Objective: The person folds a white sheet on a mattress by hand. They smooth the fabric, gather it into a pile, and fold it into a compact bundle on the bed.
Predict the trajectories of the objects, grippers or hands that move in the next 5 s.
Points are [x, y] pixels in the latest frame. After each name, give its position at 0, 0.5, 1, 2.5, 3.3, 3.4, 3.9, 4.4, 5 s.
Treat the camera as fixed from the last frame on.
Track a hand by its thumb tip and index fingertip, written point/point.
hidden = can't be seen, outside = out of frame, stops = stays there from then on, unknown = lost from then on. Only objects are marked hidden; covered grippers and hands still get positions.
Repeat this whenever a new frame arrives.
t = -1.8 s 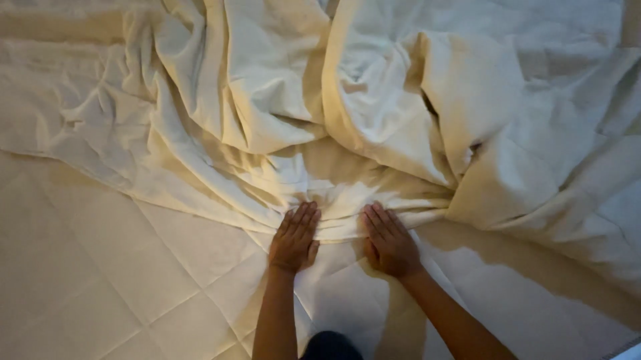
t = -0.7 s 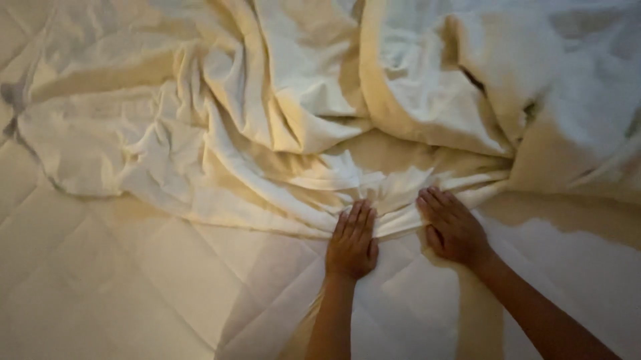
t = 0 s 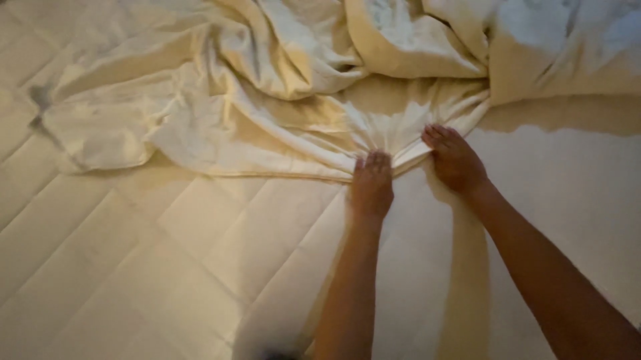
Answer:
white sheet: [366, 35] [366, 26] [365, 24] [358, 32] [351, 32] [350, 31] [337, 28] [308, 24] [293, 19]
left hand: [386, 175]/[386, 155] [386, 183]/[389, 162] [387, 187]/[390, 167] [388, 199]/[385, 177] [381, 200]/[380, 177] [380, 201]/[380, 178] [378, 207]/[373, 183] [268, 174]/[240, 153] [254, 179]/[241, 163]
right hand: [433, 155]/[424, 135] [441, 162]/[432, 143] [437, 168]/[432, 151] [434, 180]/[428, 157] [429, 182]/[423, 159] [429, 182]/[423, 160] [423, 187]/[417, 163] [302, 188]/[307, 152] [291, 174]/[294, 154]

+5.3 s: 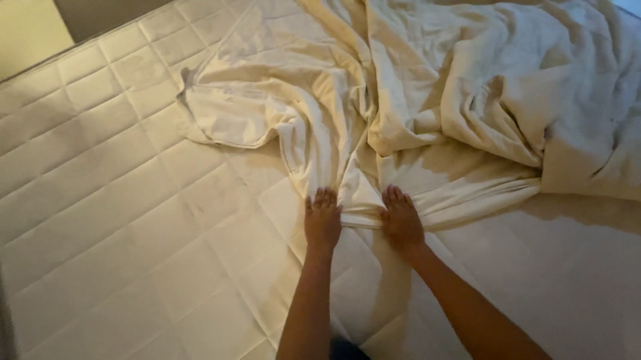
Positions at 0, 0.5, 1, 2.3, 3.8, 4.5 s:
white sheet: [439, 85] [435, 93] [435, 98] [432, 111] [425, 117] [420, 114]
left hand: [340, 209]/[333, 193] [325, 221]/[317, 205] [377, 228]/[367, 204] [426, 251]/[424, 234] [428, 258]/[419, 235] [414, 259]/[413, 244]
right hand: [381, 211]/[385, 193] [366, 222]/[372, 201] [452, 239]/[460, 208] [466, 249]/[467, 231] [439, 259]/[441, 234] [434, 259]/[434, 241]

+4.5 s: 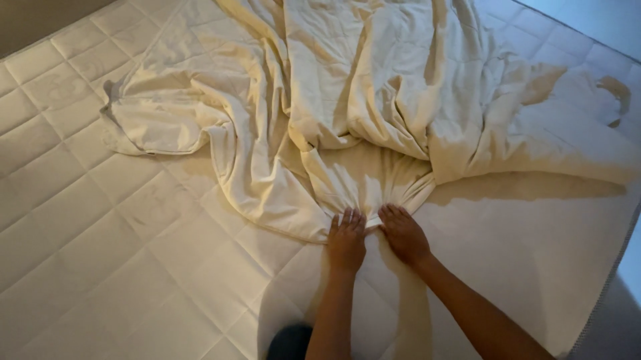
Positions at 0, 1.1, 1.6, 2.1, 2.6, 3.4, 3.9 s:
left hand: [364, 230]/[362, 216] [369, 243]/[363, 222] [371, 239]/[365, 217] [367, 236]/[365, 217] [375, 245]/[368, 222] [372, 238]/[344, 202] [369, 239]/[342, 205]
right hand: [382, 226]/[380, 211] [393, 228]/[397, 198] [396, 224]/[399, 196] [396, 221]/[399, 200] [401, 225]/[403, 206] [384, 224]/[389, 197] [384, 224]/[388, 199]

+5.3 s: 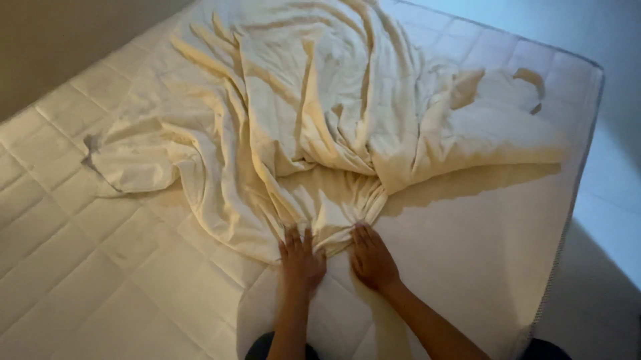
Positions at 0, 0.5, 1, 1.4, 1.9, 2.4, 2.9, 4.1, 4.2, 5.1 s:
white sheet: [306, 118] [315, 109] [345, 97] [382, 82] [385, 73] [378, 81] [380, 100] [388, 137] [388, 137] [389, 104]
left hand: [324, 252]/[308, 227] [364, 233]/[349, 206] [417, 162]/[401, 135] [462, 125]/[445, 100] [450, 118]/[434, 98] [445, 122]/[431, 102] [441, 135]/[429, 115] [427, 137]/[419, 118] [427, 137]/[418, 118] [430, 126]/[416, 107]
right hand: [353, 256]/[354, 232] [405, 227]/[405, 201] [455, 150]/[453, 127] [474, 126]/[472, 101] [464, 117]/[459, 94] [464, 126]/[457, 105] [459, 139]/[450, 120] [444, 133]/[440, 116] [444, 132]/[440, 115] [446, 124]/[441, 105]

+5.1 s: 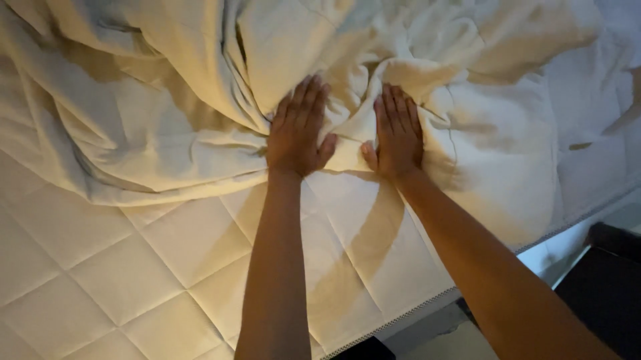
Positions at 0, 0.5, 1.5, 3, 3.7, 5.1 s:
white sheet: [270, 50] outside outside outside [306, 21] [478, 183]
left hand: [332, 134]/[322, 84] [332, 138]/[326, 82] [376, 129]/[362, 73] [368, 133]/[346, 88] [371, 128]/[352, 99] [418, 228]/[414, 213]
right hand: [363, 141]/[379, 96] [367, 142]/[387, 92] [414, 132]/[430, 85] [411, 130]/[414, 94] [416, 127]/[414, 91] [478, 226]/[492, 202]

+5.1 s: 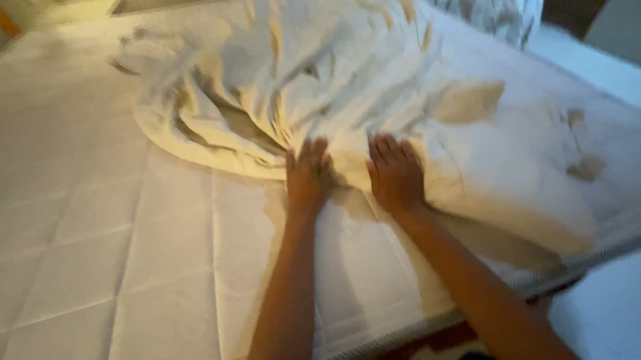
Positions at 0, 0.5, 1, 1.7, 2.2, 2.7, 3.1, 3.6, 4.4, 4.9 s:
white sheet: [330, 80] [314, 74] [330, 68] [319, 56] [302, 57] [324, 57] [322, 49] [318, 51] [311, 63] [312, 60]
left hand: [326, 158]/[322, 140] [329, 149]/[324, 129] [332, 147]/[329, 129] [326, 144]/[323, 125] [316, 145]/[314, 129] [324, 147]/[320, 130] [331, 139]/[328, 123] [327, 141]/[324, 126] [324, 149]/[323, 133] [327, 144]/[326, 130]
right hand: [368, 164]/[372, 141] [372, 154]/[372, 134] [378, 152]/[377, 132] [372, 152]/[371, 132] [360, 158]/[360, 137] [368, 156]/[367, 134] [375, 150]/[373, 129] [371, 151]/[370, 131] stops

